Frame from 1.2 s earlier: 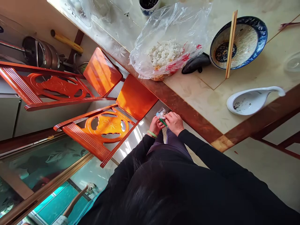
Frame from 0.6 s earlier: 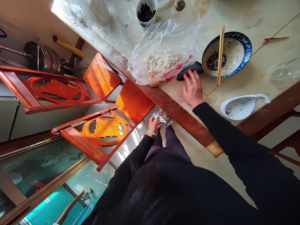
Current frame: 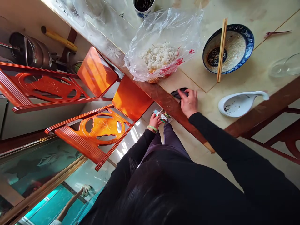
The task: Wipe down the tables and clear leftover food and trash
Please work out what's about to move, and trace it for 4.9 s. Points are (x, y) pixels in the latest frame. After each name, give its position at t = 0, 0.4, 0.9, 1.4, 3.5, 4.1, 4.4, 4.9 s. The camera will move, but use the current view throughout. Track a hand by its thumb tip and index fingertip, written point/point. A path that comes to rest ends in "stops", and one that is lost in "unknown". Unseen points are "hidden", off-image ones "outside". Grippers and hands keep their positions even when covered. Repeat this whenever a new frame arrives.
dark wiping cloth: (180, 94) (176, 106) (168, 107) (204, 105) (195, 62) (169, 110) (176, 104) (209, 87)
small clear plastic tray of scraps: (162, 116) (162, 115) (161, 116) (161, 115) (157, 112) (156, 111) stops
left hand: (162, 114)/(159, 112) (163, 113)/(158, 113) (162, 113)/(158, 112) (161, 113)/(157, 112) (156, 111)/(152, 109) (156, 110)/(152, 108) (155, 109)/(151, 107) (153, 110)/(150, 107)
right hand: (182, 97)/(178, 90) (181, 108)/(178, 100) (170, 111)/(168, 103) (192, 108)/(202, 98) (181, 65)/(184, 60) (175, 116)/(167, 111) (168, 110)/(165, 102) (200, 95)/(197, 87)

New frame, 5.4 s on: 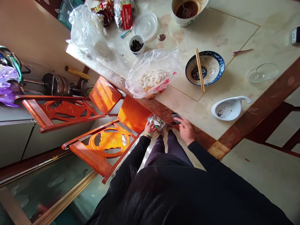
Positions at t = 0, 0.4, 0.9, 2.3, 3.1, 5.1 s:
dark wiping cloth: (176, 119) (171, 115) (171, 107) (197, 95) (210, 120) (197, 112)
small clear plastic tray of scraps: (157, 122) (157, 123) (156, 123) (162, 123) (170, 113) (168, 100)
left hand: (155, 122)/(152, 119) (155, 123)/(152, 121) (154, 123)/(151, 120) (159, 123)/(156, 119) (169, 111)/(165, 109) (168, 97)/(163, 97)
right hand: (181, 125)/(175, 120) (166, 119)/(160, 114) (168, 110)/(163, 106) (193, 102)/(191, 93) (199, 125)/(202, 115) (189, 75)/(189, 72)

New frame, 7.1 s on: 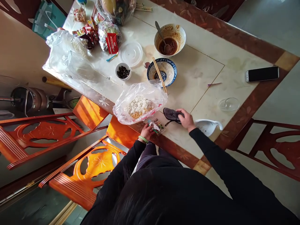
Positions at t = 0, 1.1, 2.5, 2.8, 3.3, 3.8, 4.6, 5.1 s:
dark wiping cloth: (172, 115) (174, 102) (180, 77) (174, 88) (173, 111) (175, 111) (185, 96) (185, 98)
right hand: (178, 114)/(174, 111) (170, 102)/(167, 98) (176, 86)/(174, 83) (175, 98)/(170, 96) (177, 113)/(170, 112) (182, 113)/(174, 112) (185, 101)/(184, 95) (185, 102)/(183, 96)

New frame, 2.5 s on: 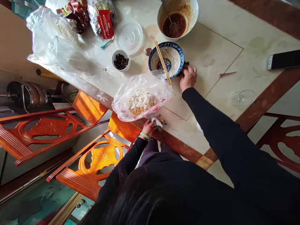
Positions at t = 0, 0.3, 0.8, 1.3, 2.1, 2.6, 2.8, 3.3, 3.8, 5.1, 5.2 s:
dark wiping cloth: (186, 67) (178, 81) (176, 107) (179, 106) (189, 89) (189, 92) (189, 93) (198, 79) (172, 105) (193, 102) (202, 102)
small clear plastic tray of scraps: (159, 122) (160, 123) (159, 126) (157, 129) stops
right hand: (180, 78)/(177, 75) (179, 91)/(173, 90) (181, 108)/(173, 108) (186, 108)/(177, 107) (190, 95)/(188, 88) (190, 97)/(188, 89) (191, 96)/(186, 91) (201, 82)/(197, 77) (175, 105)/(166, 104) (196, 106)/(193, 97) (205, 104)/(202, 94)

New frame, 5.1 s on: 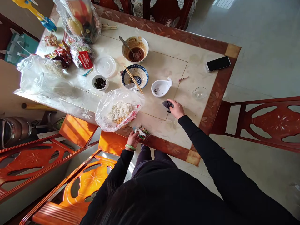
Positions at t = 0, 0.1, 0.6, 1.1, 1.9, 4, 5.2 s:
dark wiping cloth: (168, 105) (174, 104) (165, 123) (169, 117) (180, 100) (191, 84) (201, 84)
right hand: (171, 108)/(167, 101) (177, 104)/(173, 97) (171, 126)/(163, 123) (172, 121)/(165, 116) (182, 108)/(176, 100) (188, 90)/(183, 82) (207, 87)/(199, 82)

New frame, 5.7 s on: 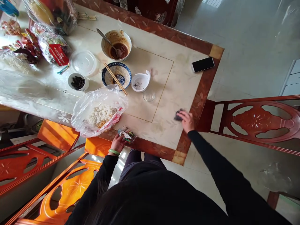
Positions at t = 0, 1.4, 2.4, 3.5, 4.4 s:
dark wiping cloth: (180, 116) (165, 95) (176, 95) (177, 91) (177, 90)
right hand: (185, 120)/(177, 113) (166, 100)/(162, 96) (175, 93)/(177, 93) (175, 88)/(177, 89) (177, 89)/(177, 89)

